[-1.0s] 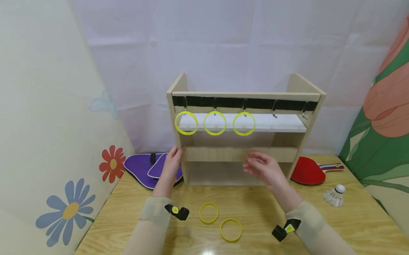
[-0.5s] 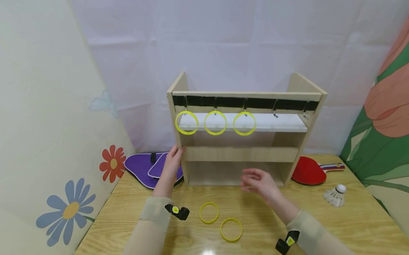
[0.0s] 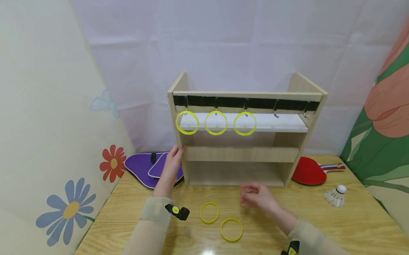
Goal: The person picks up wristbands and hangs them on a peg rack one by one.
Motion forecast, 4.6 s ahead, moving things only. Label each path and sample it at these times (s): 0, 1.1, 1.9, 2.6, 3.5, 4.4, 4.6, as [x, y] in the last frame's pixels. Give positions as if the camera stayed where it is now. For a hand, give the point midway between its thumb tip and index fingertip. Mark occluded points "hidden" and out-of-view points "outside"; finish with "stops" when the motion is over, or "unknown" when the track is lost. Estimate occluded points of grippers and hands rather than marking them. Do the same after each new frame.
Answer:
yellow wristband: [231, 229] [231, 229] [231, 229] [231, 229] [235, 213] [248, 191] [250, 186]
right hand: [228, 189] [224, 210] [223, 218] [223, 218] [229, 204] [240, 184] [243, 180]

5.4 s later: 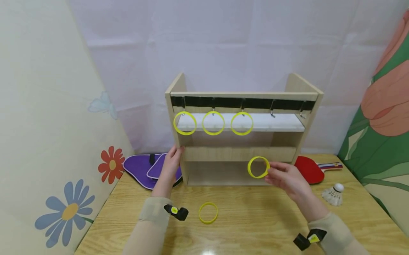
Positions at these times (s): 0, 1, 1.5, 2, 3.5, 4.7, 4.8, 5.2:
yellow wristband: [258, 167] [274, 138] [276, 125] [275, 122] [270, 125] stops
right hand: [251, 166] [269, 140] [271, 128] [269, 126] [256, 143] [212, 189] [210, 191] [207, 195]

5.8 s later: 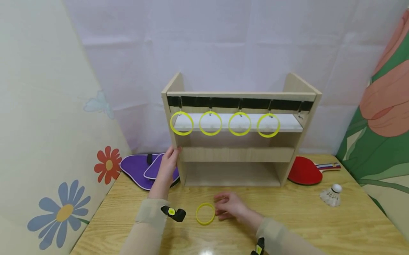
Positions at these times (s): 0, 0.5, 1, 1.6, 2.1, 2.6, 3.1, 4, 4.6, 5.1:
yellow wristband: [205, 214] [205, 214] [205, 214] [207, 214] [216, 200] [226, 190] [239, 179] [268, 154] [294, 130] [300, 123]
right hand: [201, 201] [200, 205] [199, 207] [201, 206] [212, 194] [222, 184] [234, 173] [265, 153] [289, 135] [295, 128]

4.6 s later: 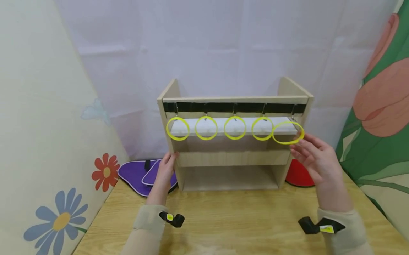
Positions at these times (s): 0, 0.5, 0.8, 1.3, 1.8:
yellow wristband: [288, 132] [294, 125] [293, 127] stops
right hand: [283, 137] [289, 130] [289, 130] [286, 132] [285, 137]

